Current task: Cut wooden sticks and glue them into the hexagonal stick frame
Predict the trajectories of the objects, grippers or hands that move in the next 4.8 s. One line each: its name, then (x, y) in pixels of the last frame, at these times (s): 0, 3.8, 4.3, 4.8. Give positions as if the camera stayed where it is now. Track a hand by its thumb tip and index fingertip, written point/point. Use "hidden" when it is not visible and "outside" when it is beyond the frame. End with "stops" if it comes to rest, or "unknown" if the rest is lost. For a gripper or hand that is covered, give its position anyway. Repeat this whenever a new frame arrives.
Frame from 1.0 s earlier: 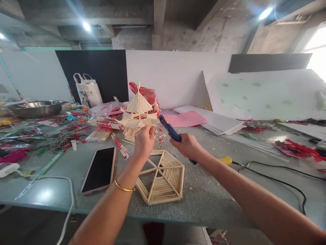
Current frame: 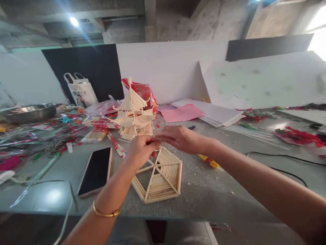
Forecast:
left hand: (162, 144)/(161, 149) (95, 166)/(86, 157) (89, 166)/(82, 159) (162, 167)/(160, 155)

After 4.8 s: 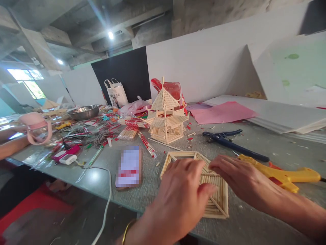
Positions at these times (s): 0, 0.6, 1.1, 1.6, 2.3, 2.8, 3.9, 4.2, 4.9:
short wooden stick: hidden hidden (216, 150) (220, 153) (221, 153) (221, 153) (205, 165) (202, 179) (201, 184)
left hand: (209, 183)/(204, 167) (223, 152)/(224, 153) (210, 141)/(211, 144) (222, 149)/(221, 154) (220, 157)/(219, 160) (220, 158)/(225, 149) (208, 169)/(205, 169) (202, 180)/(201, 180) (199, 184)/(200, 183)

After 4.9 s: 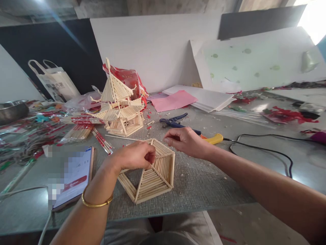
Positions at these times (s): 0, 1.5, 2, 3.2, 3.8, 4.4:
blue-handled cutting pliers: (176, 122) (178, 124) (183, 114) (168, 131) stops
short wooden stick: (152, 165) (151, 134) (146, 127) stops
left hand: (150, 166)/(152, 165) (152, 136)/(151, 132) (147, 126)/(142, 123) (153, 128)/(148, 131) (149, 126)/(145, 129) (151, 127)/(146, 129)
right hand: (167, 141)/(166, 144) (177, 131)/(175, 123) (183, 121)/(184, 118) (174, 140)/(176, 136) stops

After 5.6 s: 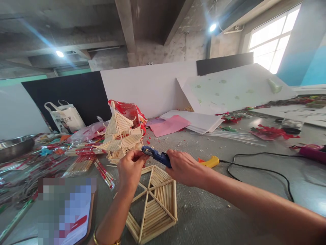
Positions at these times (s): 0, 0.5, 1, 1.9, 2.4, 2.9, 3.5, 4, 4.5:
blue-handled cutting pliers: (161, 158) (160, 157) (160, 157) (156, 148) (172, 144) (170, 143) (179, 144) stops
short wooden stick: (144, 154) (142, 153) (142, 152) (141, 150) (145, 154) (151, 157) (157, 161) (159, 155) (157, 158)
left hand: (147, 154)/(143, 156) (145, 152)/(142, 155) (145, 152)/(142, 155) (143, 148)/(140, 150) (146, 157)/(145, 155) (152, 161)/(149, 158) (158, 165)/(155, 162) (157, 162)/(156, 158) (157, 161)/(155, 157)
right hand: (169, 165)/(170, 163) (168, 166)/(167, 163) (168, 166)/(169, 165) (162, 154)/(164, 153) (169, 150)/(175, 145) (168, 149)/(170, 145) (166, 162)/(163, 166) (167, 154)/(164, 156) (162, 160)/(163, 166)

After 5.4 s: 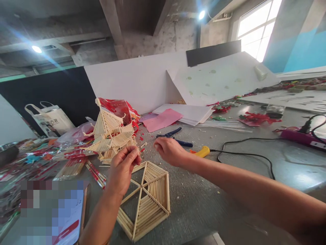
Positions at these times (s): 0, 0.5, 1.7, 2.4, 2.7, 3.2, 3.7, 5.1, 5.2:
short wooden stick: (139, 150) (145, 150) (147, 152) (149, 156) (146, 155) (147, 161) (146, 183) (145, 192) (145, 192)
left hand: (139, 151)/(139, 152) (146, 154)/(141, 151) (146, 156)/(147, 154) (148, 160)/(149, 160) (147, 156)/(145, 157) (149, 163)/(149, 162) (147, 181)/(146, 183) (143, 193)/(142, 197) (143, 193)/(142, 197)
right hand: (158, 147)/(155, 150) (151, 153)/(144, 153) (150, 154)/(150, 159) (153, 157)/(154, 162) (157, 149)/(159, 152) (176, 129)/(177, 126) (175, 134)/(177, 134) (172, 140)/(174, 140) (173, 140)/(174, 140)

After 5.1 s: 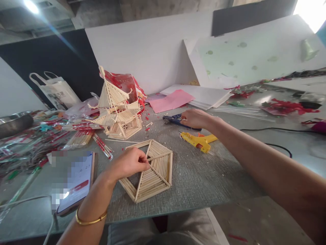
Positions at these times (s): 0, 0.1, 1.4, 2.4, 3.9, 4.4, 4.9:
yellow hot glue gun: (199, 141) (199, 141) (201, 143) (181, 150) (180, 154) (180, 152) (187, 139)
short wooden stick: (150, 166) (150, 166) (150, 156) (148, 138) (148, 141) (149, 139) (138, 132)
left hand: (148, 166)/(146, 170) (148, 166)/(146, 170) (152, 150)/(150, 152) (149, 139)/(148, 140) (150, 141)/(149, 141) (150, 141)/(148, 141) (138, 134)/(138, 135)
right hand: (182, 122)/(183, 122) (182, 122)/(183, 122) (213, 143)/(197, 137) (182, 149)/(177, 146) (181, 153)/(186, 153) (182, 151)/(185, 152) (186, 140)/(181, 137)

